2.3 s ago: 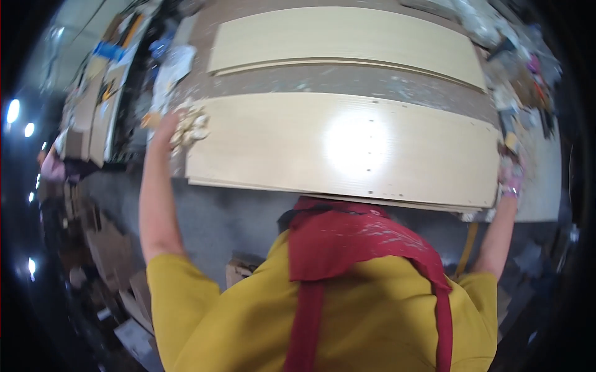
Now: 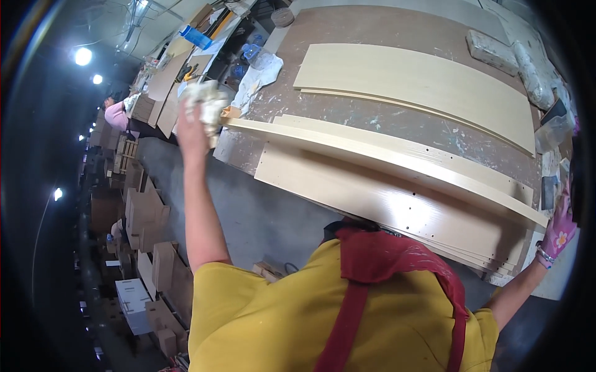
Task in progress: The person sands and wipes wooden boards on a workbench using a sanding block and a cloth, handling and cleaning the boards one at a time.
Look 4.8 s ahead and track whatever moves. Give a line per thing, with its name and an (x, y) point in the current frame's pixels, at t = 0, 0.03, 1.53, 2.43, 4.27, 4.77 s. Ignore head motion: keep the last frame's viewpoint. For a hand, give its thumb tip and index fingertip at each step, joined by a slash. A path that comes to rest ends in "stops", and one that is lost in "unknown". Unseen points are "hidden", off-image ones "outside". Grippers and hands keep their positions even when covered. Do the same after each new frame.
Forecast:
crumpled white cloth: (207, 104) (228, 103) (367, 132) (450, 161) (249, 144) (235, 168)
small sanding block: hidden hidden (558, 169) hidden hidden (546, 206)
light wooden board with drilled holes: (396, 160) (397, 160) (409, 158) (509, 197) (414, 149) (435, 185)
left hand: (204, 106)/(203, 100) (217, 101)/(215, 95) (350, 137)/(353, 117) (429, 172)/(451, 146) (245, 119)/(248, 118) (238, 143)/(241, 147)
right hand: (566, 197)/(574, 181) (565, 199)/(574, 184) (558, 180)/(565, 163) unknown

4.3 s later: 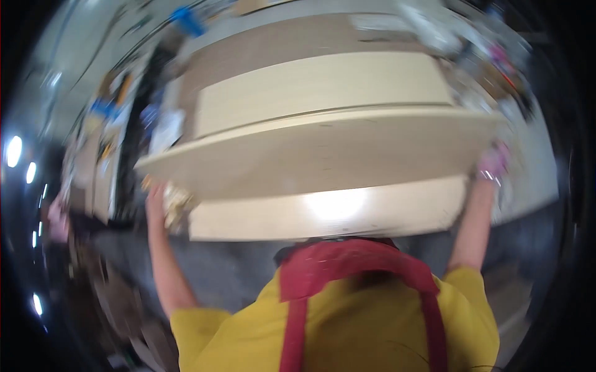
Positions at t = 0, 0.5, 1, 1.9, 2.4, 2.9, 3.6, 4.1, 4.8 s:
crumpled white cloth: (177, 205) (173, 233) (181, 239) (150, 214) (154, 200) (150, 227) (136, 203) (272, 169) (262, 167)
small sanding block: hidden (489, 141) (490, 158) (515, 139) hidden hidden (513, 122) (516, 121) (508, 113)
light wooden board with drilled holes: (326, 153) (359, 179) (369, 183) (346, 197) (316, 181) (311, 193) (335, 180) (334, 164) (330, 164)
left hand: (164, 182)/(167, 180) (166, 209)/(170, 211) (178, 219)/(175, 202) (157, 202)/(163, 204) (161, 189)/(166, 193) (153, 212)/(162, 208) (129, 195)/(139, 190) (275, 174)/(252, 167) (257, 161)/(243, 155)
right hand: (495, 151)/(498, 145) (494, 144)/(496, 144) (500, 162)/(490, 156) (520, 163)/(519, 149) (529, 133)/(520, 130) (526, 137)/(514, 136) (525, 129)/(521, 127) (527, 127)/(533, 115) (511, 122)/(515, 115)

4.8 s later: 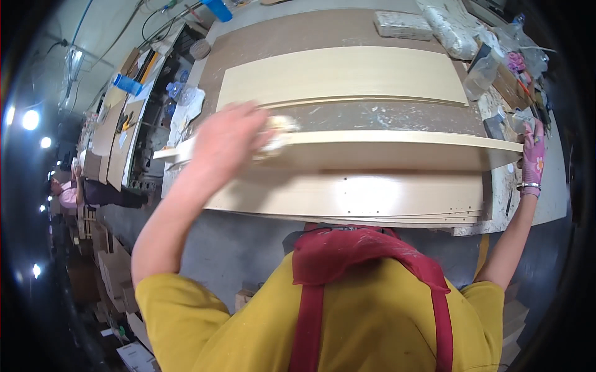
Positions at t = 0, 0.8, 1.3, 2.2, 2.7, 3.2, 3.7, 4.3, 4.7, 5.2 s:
crumpled white cloth: (273, 136) (257, 141) (237, 137) (391, 133) (508, 143) (519, 140) (362, 115) (177, 218) (177, 202) (341, 156)
small sanding block: (523, 121) (529, 125) (523, 125) (530, 129) (532, 135) (527, 145) (531, 174) (512, 195) (516, 186) (479, 170)
light wooden board with drilled holes: (345, 153) (346, 151) (346, 148) (385, 147) (431, 148) (434, 135) (393, 190) (377, 186) (348, 177) (348, 177)
left hand: (268, 130)/(256, 123) (266, 138)/(261, 125) (243, 141)/(242, 124) (408, 132)/(401, 118) (523, 147)/(513, 137) (519, 152)/(508, 132) (368, 119)/(386, 100) (173, 203)/(180, 209) (169, 186)/(173, 188) (349, 171)/(357, 158)
right hand: (525, 130)/(530, 124) (532, 136)/(535, 125) (530, 130)/(536, 121) (538, 138)/(534, 131) (540, 145)/(536, 136) (534, 158)/(531, 151) (536, 187)/(529, 177) (514, 206)/(508, 191) (521, 191)/(524, 189) (488, 176)/(487, 168)

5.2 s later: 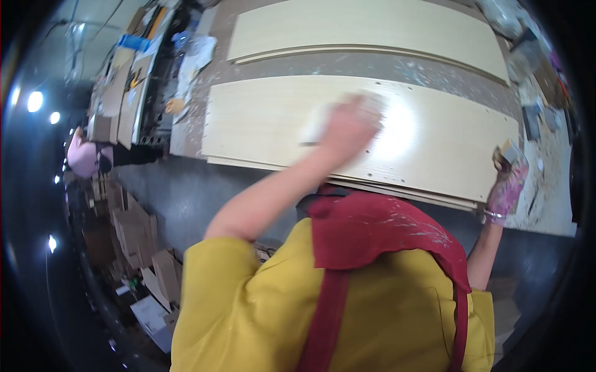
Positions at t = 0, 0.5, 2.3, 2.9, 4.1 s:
crumpled white cloth: (365, 112) (252, 73) (195, 155) (396, 153) (204, 88)
small sanding block: (508, 152) (516, 158) (532, 97) (506, 153) (507, 154)
plain light wooden board: (377, 22) (377, 22) (367, 104) (367, 125) (367, 125)
left hand: (374, 130)/(383, 115) (259, 76)/(257, 74) (196, 137)/(202, 137) (398, 167)/(408, 143) (204, 98)/(198, 96)
right hand: (517, 161)/(516, 152) (523, 164)/(520, 153) (536, 114)/(537, 100) (516, 161)/(514, 147) (506, 160)/(510, 151)

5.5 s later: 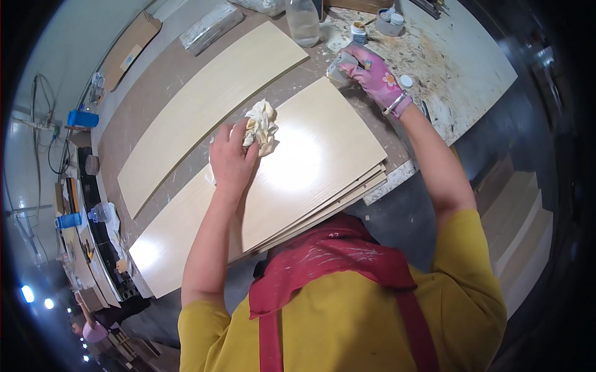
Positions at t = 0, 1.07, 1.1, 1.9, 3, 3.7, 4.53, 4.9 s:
crumpled white cloth: (260, 126) (257, 126) (259, 124) (262, 127) (143, 230) (147, 226) (148, 225) (154, 217)
small sanding block: (341, 68) (370, 111) (378, 117) (357, 196) (277, 240) (288, 237) (227, 264) (167, 297)
plain light wooden board: (261, 177) (261, 177) (261, 177) (261, 177) (252, 164) (250, 172) (216, 213) (197, 236)
left hand: (254, 142)/(246, 122) (253, 141)/(246, 121) (253, 141)/(246, 122) (253, 141)/(249, 123) (146, 235)/(137, 222) (152, 231)/(141, 219) (154, 229)/(143, 216) (160, 224)/(148, 208)
right hand: (344, 68)/(342, 55) (366, 110)/(375, 99) (372, 118)/(381, 109) (354, 203)/(365, 185) (270, 245)/(280, 233) (282, 241)/(299, 228) (223, 269)/(231, 259) (170, 306)/(170, 300)

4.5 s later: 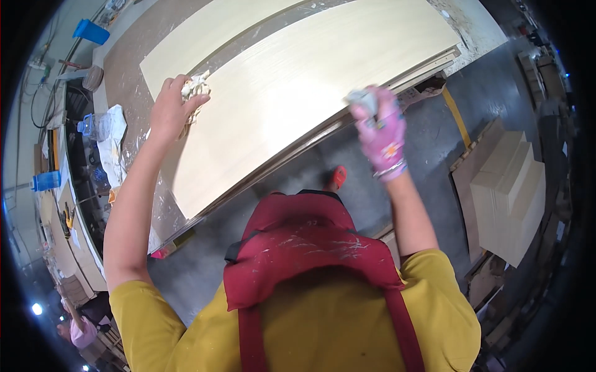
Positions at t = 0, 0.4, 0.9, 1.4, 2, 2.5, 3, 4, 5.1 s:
crumpled white cloth: (195, 93) (210, 79) (209, 78) (253, 137) (253, 139) (258, 103) (146, 131) (213, 148) (217, 146)
small sanding block: (361, 100) (202, 222) (324, 101) (154, 190) (184, 216) (151, 65) (207, 45) (146, 116) (164, 99)
plain light wooden board: (298, 84) (279, 98) (252, 94) stops
left hand: (204, 96)/(188, 81) (221, 85)/(201, 69) (220, 85)/(200, 68) (304, 103)/(293, 87) (296, 94)/(285, 77) (276, 114)/(261, 103) (154, 130)/(147, 125) (253, 130)/(244, 119) (252, 133)/(244, 125)
right hand: (356, 108)/(370, 91) (206, 240)/(207, 228) (341, 85)/(313, 92) (161, 188)/(148, 195) (186, 213)/(175, 225) (145, 66)/(145, 60) (201, 36)/(205, 34) (143, 125)/(146, 108) (166, 104)/(162, 92)

